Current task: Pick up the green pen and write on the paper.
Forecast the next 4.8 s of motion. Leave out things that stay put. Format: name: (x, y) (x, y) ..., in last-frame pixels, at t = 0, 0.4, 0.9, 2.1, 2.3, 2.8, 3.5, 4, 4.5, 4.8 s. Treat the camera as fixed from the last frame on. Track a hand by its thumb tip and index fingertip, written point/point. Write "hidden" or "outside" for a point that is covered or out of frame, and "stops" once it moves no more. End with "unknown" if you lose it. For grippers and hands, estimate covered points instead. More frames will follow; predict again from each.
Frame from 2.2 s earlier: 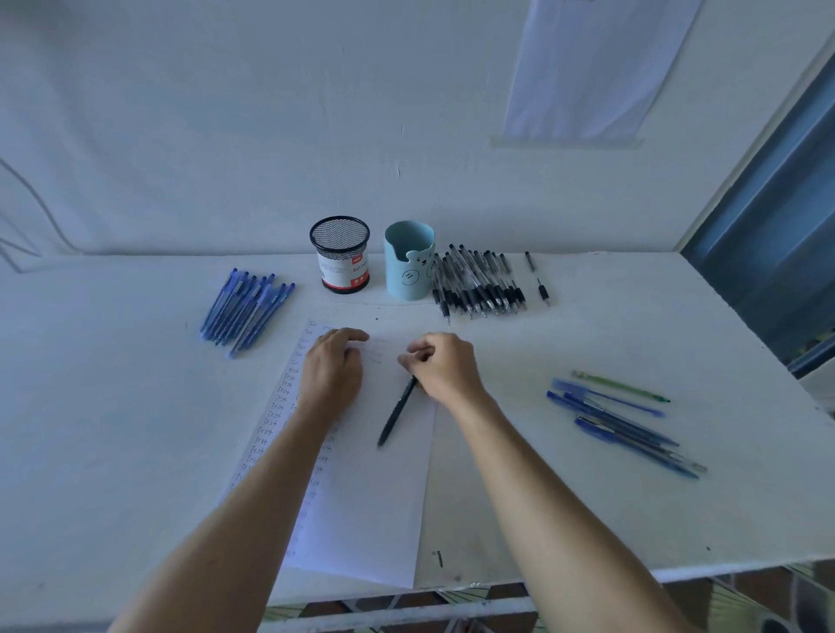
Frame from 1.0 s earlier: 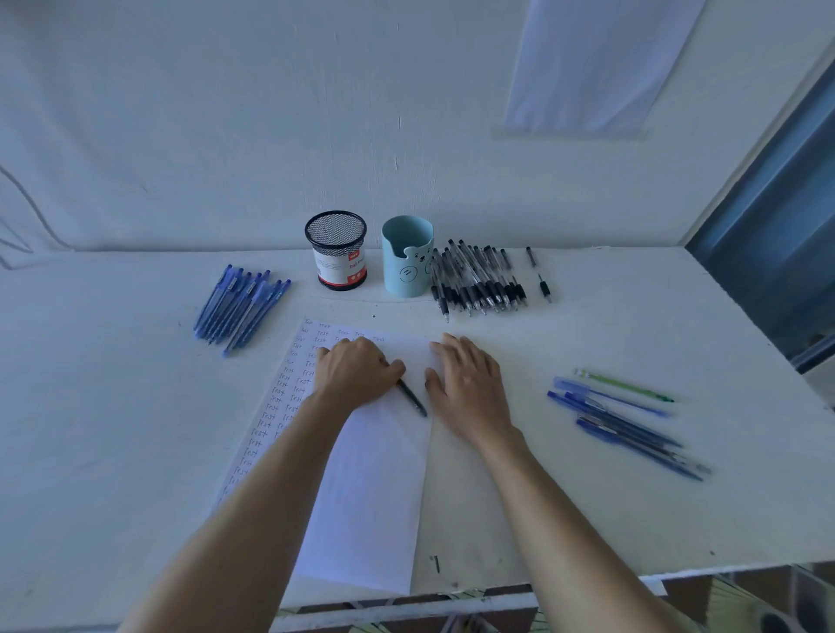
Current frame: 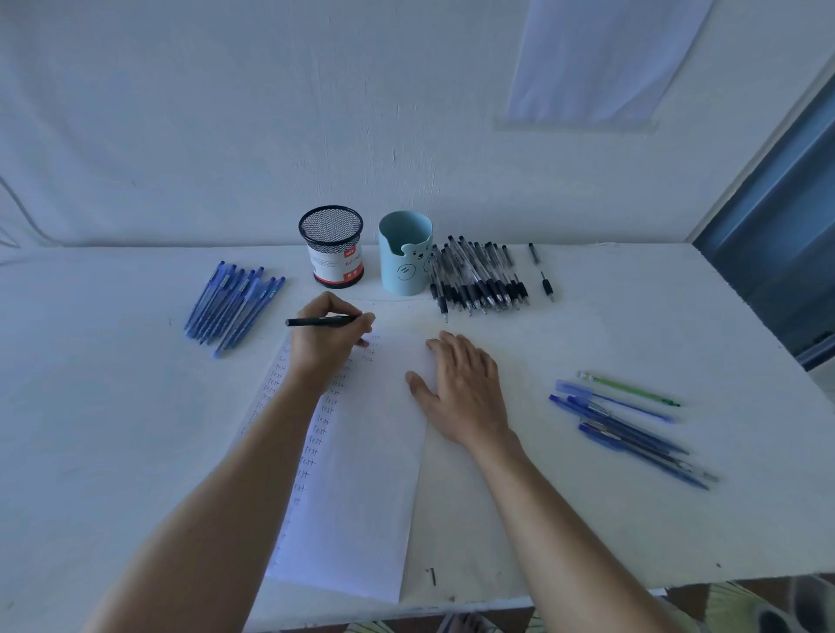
dark green pen: (326, 321) (330, 325) (334, 327) (305, 323) (322, 321) (420, 358) outside outside outside outside
left hand: (371, 319)/(356, 323) (345, 343)/(335, 339) (343, 346)/(337, 340) (337, 328)/(326, 326) (359, 317)/(352, 309) (450, 359)/(418, 390) outside outside outside outside
right hand: (413, 372)/(433, 343) (414, 371)/(433, 343) (414, 372)/(433, 342) (413, 372)/(431, 341) (413, 371)/(431, 339) (498, 375)/(500, 351) outside outside outside outside

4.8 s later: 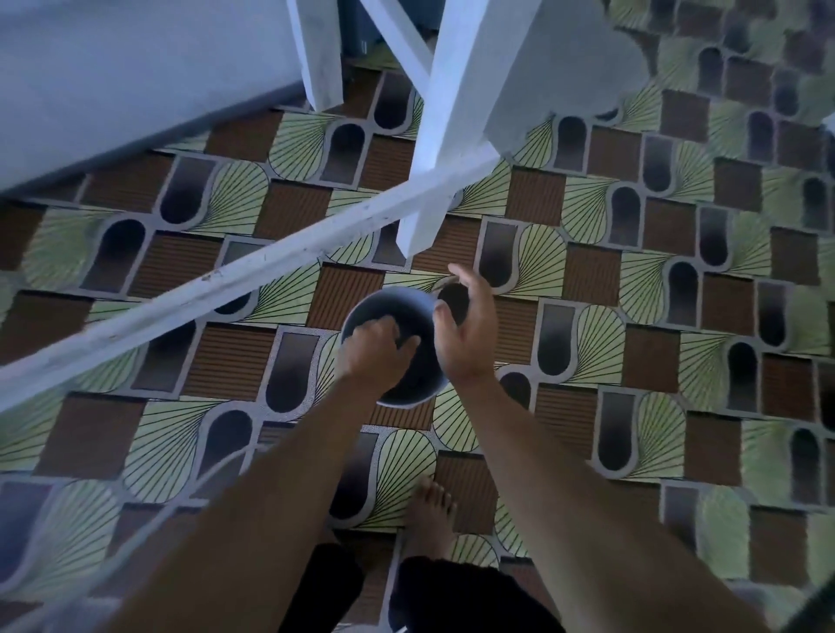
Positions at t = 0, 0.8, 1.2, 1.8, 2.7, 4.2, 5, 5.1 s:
dark green pen: (401, 347) (465, 580) (465, 580) hidden hidden hidden hidden hidden

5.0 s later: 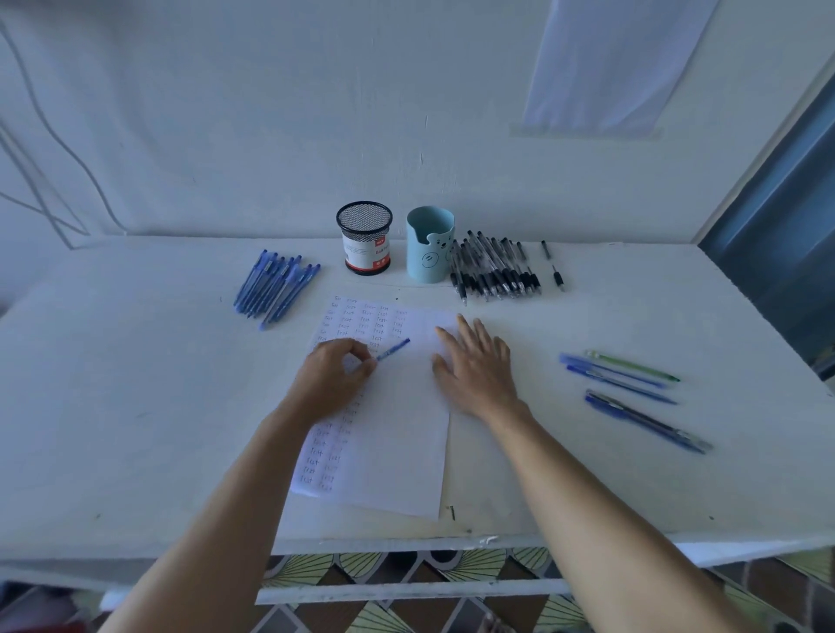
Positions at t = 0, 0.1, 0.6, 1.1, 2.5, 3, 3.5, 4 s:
blue retractable pen: (381, 356) (375, 340) (361, 282) (351, 288) (370, 302) (373, 302) (373, 305) (347, 291)
white paper sheet with handwriting: (376, 399) (370, 401) (364, 401) (358, 402) stops
left hand: (372, 361)/(371, 363) (365, 344)/(364, 347) (342, 248)/(350, 305) (351, 267)/(392, 290) (370, 329)/(368, 318) (373, 330)/(372, 320) (374, 331)/(372, 321) (341, 267)/(351, 272)
right hand: (438, 353)/(440, 324) (435, 357)/(439, 327) (426, 365)/(436, 338) stops

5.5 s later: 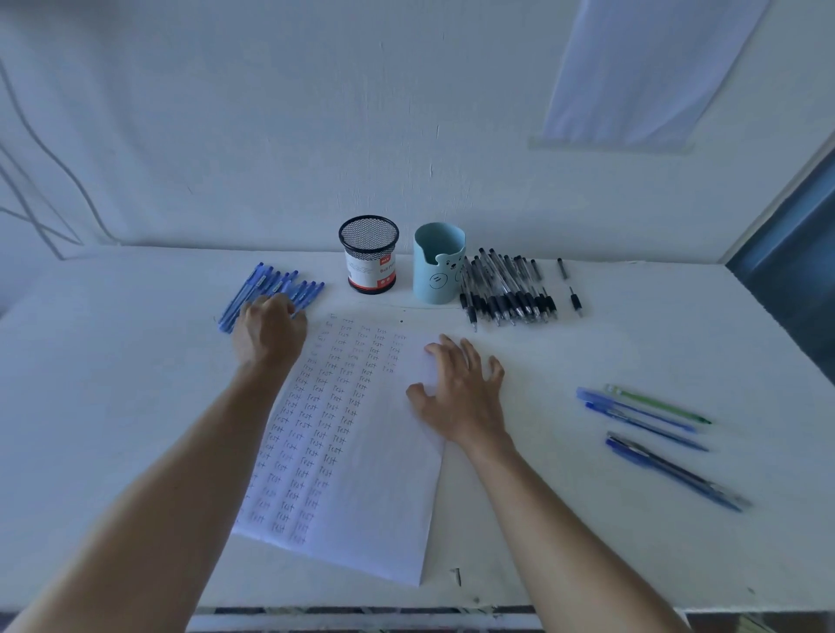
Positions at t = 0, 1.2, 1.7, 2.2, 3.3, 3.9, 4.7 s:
light blue stick pen: (637, 410) (644, 422) (523, 336) (414, 349) (397, 353) (397, 364) (402, 348)
translucent blue pen cap: (595, 397) hidden hidden (461, 354) (436, 365) (434, 371) (442, 357)
left hand: (294, 314)/(289, 318) (410, 374)/(401, 342) (410, 376)/(403, 346) (380, 328)/(392, 335) (394, 336)/(401, 350) (391, 347)/(403, 364) (411, 335)/(424, 348)
right hand: (419, 386)/(427, 349) (592, 399)/(574, 384) (522, 337)/(497, 318) (470, 362)/(482, 352) (433, 366)/(424, 367) (440, 380)/(430, 371) (446, 366)/(439, 362)

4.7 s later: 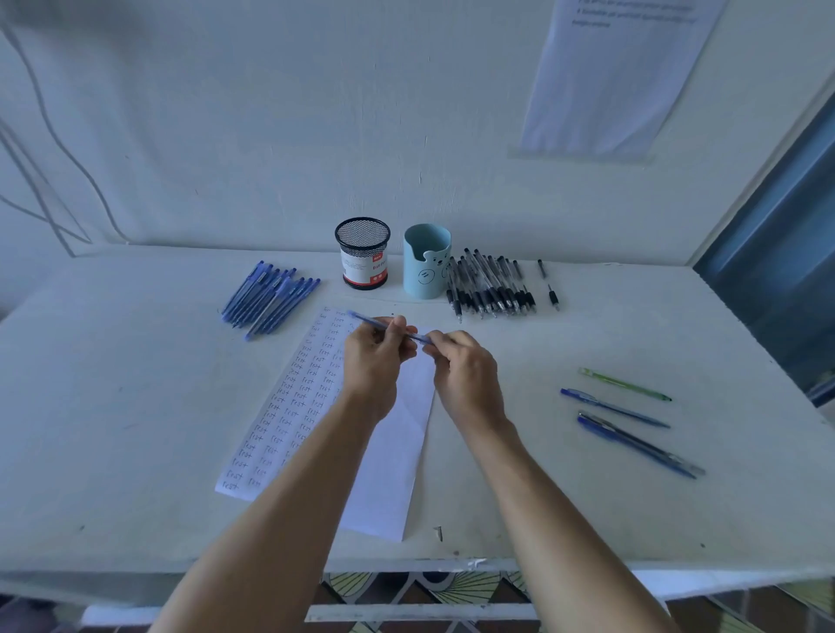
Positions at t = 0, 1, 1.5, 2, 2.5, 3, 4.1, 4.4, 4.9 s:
light blue stick pen: (391, 330) (342, 322) (344, 326) (349, 325) (351, 327) (356, 328) (357, 321) (371, 335) (376, 345)
translucent blue pen cap: (428, 341) hidden hidden hidden hidden hidden (450, 351) (435, 350) (426, 351)
left hand: (400, 320)/(412, 332) (375, 323)/(367, 323) (354, 345)/(345, 343) (353, 344)/(352, 337) (355, 345)/(352, 337) (359, 345)/(357, 337) (361, 320)/(370, 316) (380, 338)/(374, 338) (387, 347)/(389, 348)
right hand: (432, 349)/(425, 346) (426, 376)/(438, 339) (422, 381)/(435, 345) (421, 381)/(434, 344) (421, 381)/(435, 344) (422, 381)/(435, 344) (450, 362)/(449, 352) (433, 358)/(434, 349) (429, 362)/(422, 349)

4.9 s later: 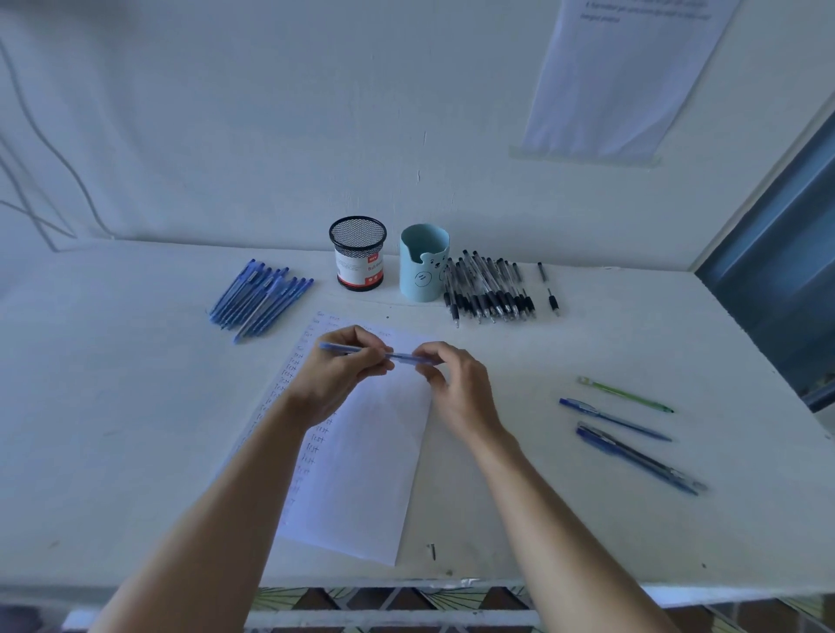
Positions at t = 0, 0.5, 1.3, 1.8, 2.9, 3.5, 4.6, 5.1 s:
light blue stick pen: (369, 352) (365, 351) (288, 322) (279, 307) (282, 316) stops
translucent blue pen cap: (421, 359) (403, 361) (310, 303) (300, 292) (302, 296) (302, 296) (302, 296) hidden
blue retractable pen: (614, 420) (614, 420) (614, 420) (614, 420) (619, 422) (526, 385) (384, 393) (345, 324)
left hand: (381, 354)/(383, 355) (379, 350)/(376, 352) (292, 321)/(285, 320) (281, 316)/(272, 320) (395, 368)/(387, 348) (393, 367)/(387, 349) (399, 365)/(389, 377) (321, 274)/(344, 327)
right hand: (425, 369)/(417, 356) (407, 370)/(406, 351) (416, 377)/(422, 350) (415, 377)/(422, 350) (559, 401)/(558, 384) (508, 370)/(478, 342) (447, 381)/(442, 351) (433, 385)/(440, 354)

